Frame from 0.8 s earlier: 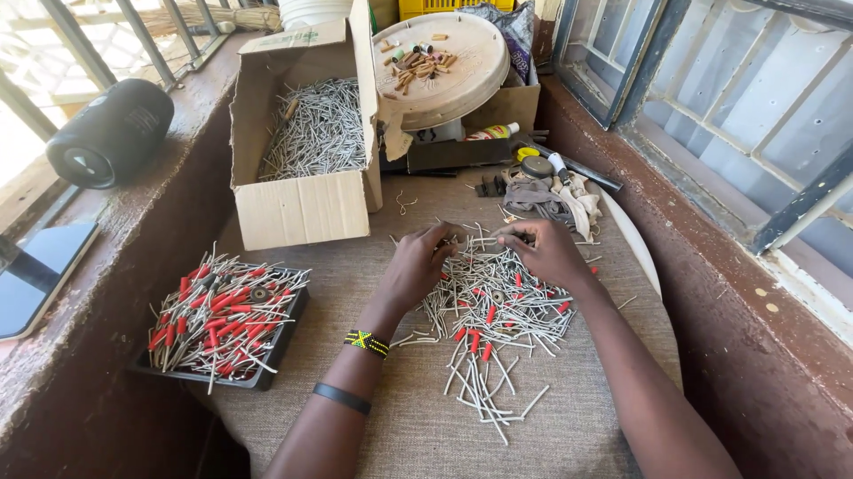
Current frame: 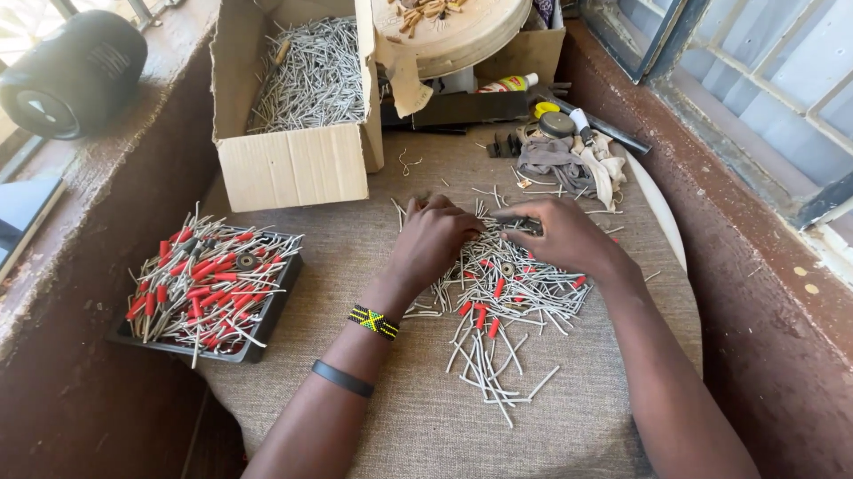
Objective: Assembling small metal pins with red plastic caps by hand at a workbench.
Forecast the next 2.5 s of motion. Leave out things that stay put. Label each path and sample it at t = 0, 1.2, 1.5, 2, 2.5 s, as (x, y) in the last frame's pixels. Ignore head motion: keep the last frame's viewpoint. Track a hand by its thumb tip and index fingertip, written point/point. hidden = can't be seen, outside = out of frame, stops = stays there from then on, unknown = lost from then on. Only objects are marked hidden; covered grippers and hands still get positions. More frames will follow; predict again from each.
left hand: (477, 235)/(478, 235) (465, 196)/(465, 195) (458, 189)/(459, 190) (464, 191)/(463, 191) (464, 187)/(465, 182)
right hand: (505, 237)/(496, 221) (507, 216)/(498, 207) (515, 213)/(503, 202) stops

